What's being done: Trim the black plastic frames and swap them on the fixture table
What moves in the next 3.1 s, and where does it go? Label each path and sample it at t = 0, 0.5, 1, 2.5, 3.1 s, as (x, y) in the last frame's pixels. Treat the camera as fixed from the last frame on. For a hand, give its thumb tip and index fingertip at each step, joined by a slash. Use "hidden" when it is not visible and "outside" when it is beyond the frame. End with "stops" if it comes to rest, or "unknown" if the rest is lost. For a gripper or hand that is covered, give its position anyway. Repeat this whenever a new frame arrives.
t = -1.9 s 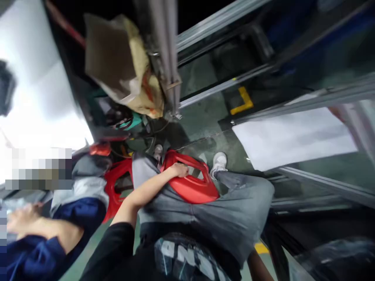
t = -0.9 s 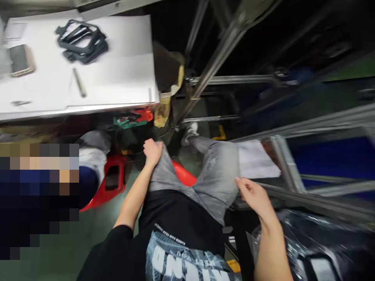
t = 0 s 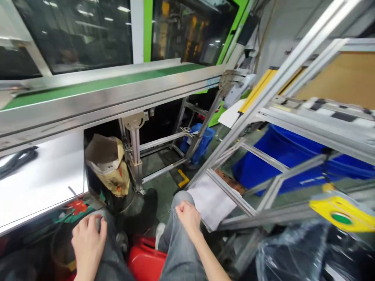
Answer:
left hand: (102, 218)/(100, 218) (99, 220)/(95, 216) (110, 214)/(111, 213) (115, 218)/(115, 224) (116, 215)/(113, 223)
right hand: (181, 206)/(182, 212) (178, 200)/(177, 205) (154, 239)/(158, 237) (159, 232)/(157, 236) (151, 234)/(155, 232)

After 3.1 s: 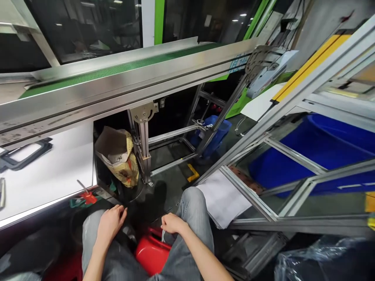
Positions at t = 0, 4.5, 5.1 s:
left hand: (126, 208)/(123, 215) (121, 202)/(139, 203) (131, 207)/(131, 204)

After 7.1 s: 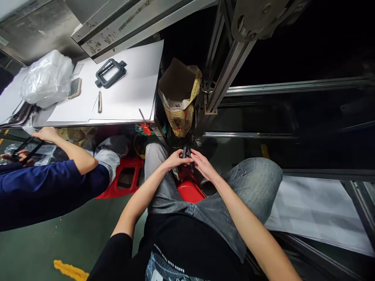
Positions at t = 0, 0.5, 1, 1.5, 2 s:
left hand: (195, 161)/(188, 155) (193, 157)/(191, 154) (192, 156)/(189, 152) (196, 155)/(193, 154) (191, 152)/(190, 152)
right hand: (190, 155)/(189, 150) (194, 153)/(192, 146) (188, 161)/(191, 147) stops

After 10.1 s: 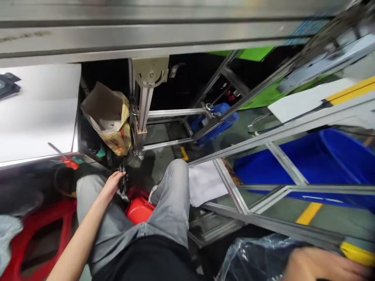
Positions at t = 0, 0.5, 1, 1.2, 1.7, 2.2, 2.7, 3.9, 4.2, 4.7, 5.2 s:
black plastic frame: (120, 181) (131, 169) (144, 173) (139, 177) (133, 173) (131, 174) (136, 175) stops
black plastic frame: (125, 181) (137, 170) (148, 174) (145, 177) (152, 179) (150, 176) (149, 177) stops
left hand: (127, 174)/(125, 175) (135, 173)/(135, 167) (150, 181)/(149, 170) (147, 182)/(145, 173) (132, 168)/(133, 168) (124, 165)/(128, 169) (131, 169)/(132, 167) (138, 172)/(136, 169) stops

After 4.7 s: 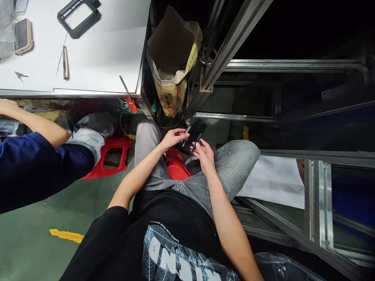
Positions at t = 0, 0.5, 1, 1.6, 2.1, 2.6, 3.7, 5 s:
black plastic frame: (187, 137) (187, 137) (187, 137) (187, 136) (187, 137) (185, 137) outside hidden
left hand: (190, 134)/(187, 131) (190, 135)/(187, 132) (190, 135)/(188, 132) (189, 135)/(188, 131) (189, 134)/(187, 130) (188, 134)/(187, 131) outside unknown

